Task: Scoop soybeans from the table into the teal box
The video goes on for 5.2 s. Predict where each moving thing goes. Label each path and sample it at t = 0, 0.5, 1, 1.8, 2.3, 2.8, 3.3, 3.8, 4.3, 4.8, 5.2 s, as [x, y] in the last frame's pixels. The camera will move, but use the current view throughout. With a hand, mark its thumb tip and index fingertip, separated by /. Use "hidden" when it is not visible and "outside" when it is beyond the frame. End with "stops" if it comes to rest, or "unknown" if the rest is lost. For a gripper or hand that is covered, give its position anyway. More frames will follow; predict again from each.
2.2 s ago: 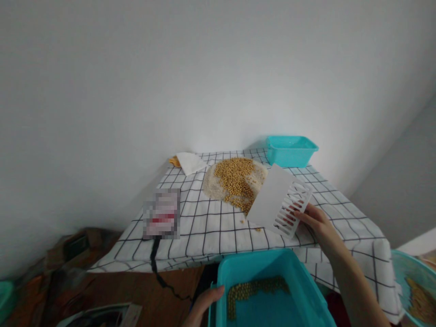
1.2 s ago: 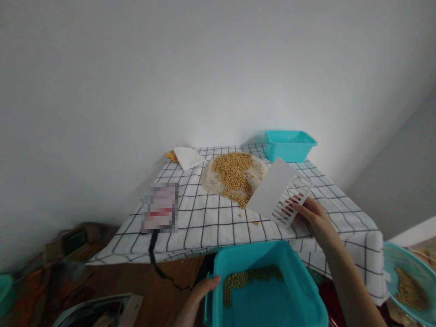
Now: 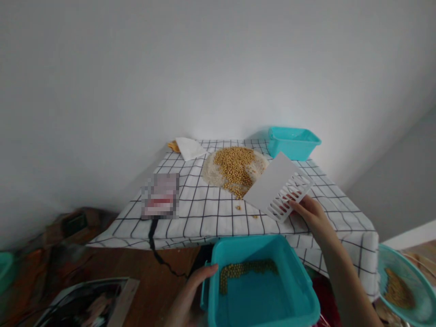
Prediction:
white slotted plastic scraper board: [278, 188] [276, 189] [277, 189] [274, 189] [271, 189] [270, 185] [268, 184] [266, 183] [262, 183] [259, 182] [257, 182]
teal plastic box with handles: [260, 283] [260, 284] [261, 283] [260, 284] [260, 284] [256, 281] [252, 279] stops
left hand: [209, 274]/[215, 269] [208, 274]/[217, 270] [209, 283]/[214, 271] [206, 283]/[212, 270] [208, 270]/[215, 269] [205, 294]/[209, 277] [199, 299]/[204, 274] [201, 303]/[204, 273] [201, 305]/[205, 274] [195, 300]/[201, 274] [193, 298]/[201, 274]
right hand: [289, 202]/[286, 198] [287, 204]/[283, 201] [287, 203]/[283, 201] [282, 206]/[279, 202] [281, 206]/[279, 203] [279, 201]/[277, 199] [277, 199]/[275, 198] [272, 197]/[271, 198] [270, 198]/[268, 196] [266, 195]/[264, 194] [265, 197]/[263, 196]

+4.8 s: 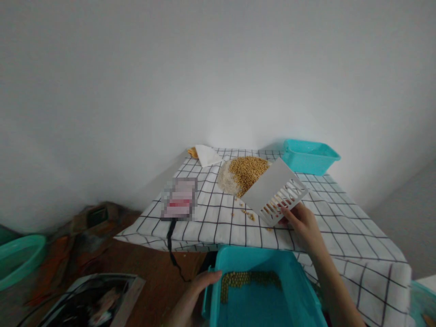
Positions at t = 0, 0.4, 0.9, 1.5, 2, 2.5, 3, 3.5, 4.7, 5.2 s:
white slotted plastic scraper board: [275, 193] [272, 193] [267, 189] [271, 177] [270, 175] [294, 178] [307, 193] [309, 202] [294, 194] [285, 191]
left hand: [206, 306]/[213, 280] [205, 303]/[212, 280] [209, 291]/[215, 276] [206, 295]/[213, 275] [207, 294]/[213, 278] [206, 294]/[211, 279] [206, 288]/[214, 276] [205, 284]/[212, 275] [208, 281]/[214, 276] [210, 286]/[215, 276]
right hand: [281, 207]/[279, 206] [280, 209]/[277, 207] [274, 204]/[273, 205] [278, 192]/[278, 195] [277, 190]/[278, 192] [298, 199]/[298, 200] [312, 213]/[313, 214] [318, 220]/[317, 223] [302, 212]/[302, 215] [294, 208]/[295, 211]

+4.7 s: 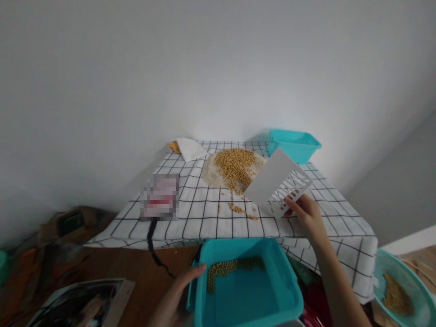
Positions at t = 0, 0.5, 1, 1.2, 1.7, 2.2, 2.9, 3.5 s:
white slotted plastic scraper board: [279, 183] [270, 182] [278, 185] [279, 185] [283, 188] [275, 184] [270, 181] [267, 170]
left hand: [196, 278]/[202, 271] [197, 282]/[203, 272] [195, 280]/[202, 273] [195, 289]/[201, 273] [195, 288]/[200, 273] [193, 285]/[202, 272] [199, 286]/[204, 275] [198, 276]/[206, 272]
right hand: [286, 200]/[286, 203] [279, 198]/[280, 200] [285, 200]/[285, 203] [287, 202]/[288, 204] [293, 204]/[295, 206] [283, 203]/[284, 204] [277, 199]/[278, 200] [275, 186]/[276, 188]

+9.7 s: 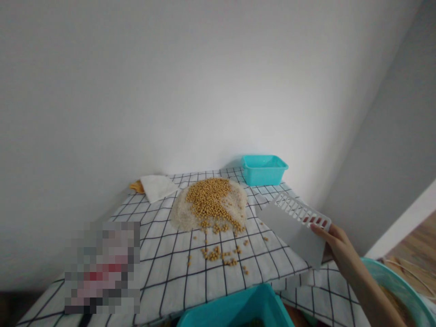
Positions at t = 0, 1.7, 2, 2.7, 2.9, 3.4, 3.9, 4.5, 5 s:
white slotted plastic scraper board: [295, 228] [299, 268] [298, 260] [275, 258] [275, 260] [282, 262] [261, 251] [238, 245] [228, 249]
right hand: [311, 225]/[305, 223] [320, 263]/[312, 256] [316, 255]/[311, 249] [292, 254]/[286, 249] [291, 255]/[285, 250] [298, 258]/[293, 252] [277, 246]/[273, 241] [252, 240]/[250, 236] [244, 241]/[241, 235]

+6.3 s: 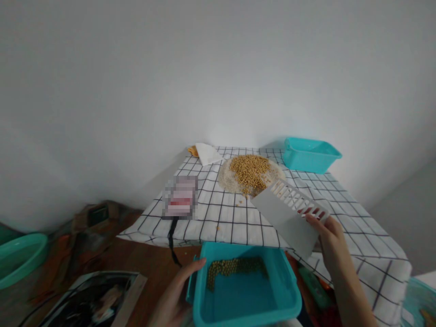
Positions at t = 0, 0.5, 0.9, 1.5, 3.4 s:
white slotted plastic scraper board: [290, 215] [284, 211] [282, 211] [282, 208] [303, 202]
teal plastic box with handles: [245, 284] [245, 284] [246, 285] [244, 283] [232, 279]
left hand: [199, 271]/[202, 267] [206, 269]/[209, 267] [202, 273]/[205, 265] [195, 277]/[199, 266] [194, 257]/[198, 260]
right hand: [306, 215]/[301, 215] [299, 211]/[295, 210] [297, 210]/[292, 207] [296, 209]/[292, 205] [323, 207]/[320, 205]

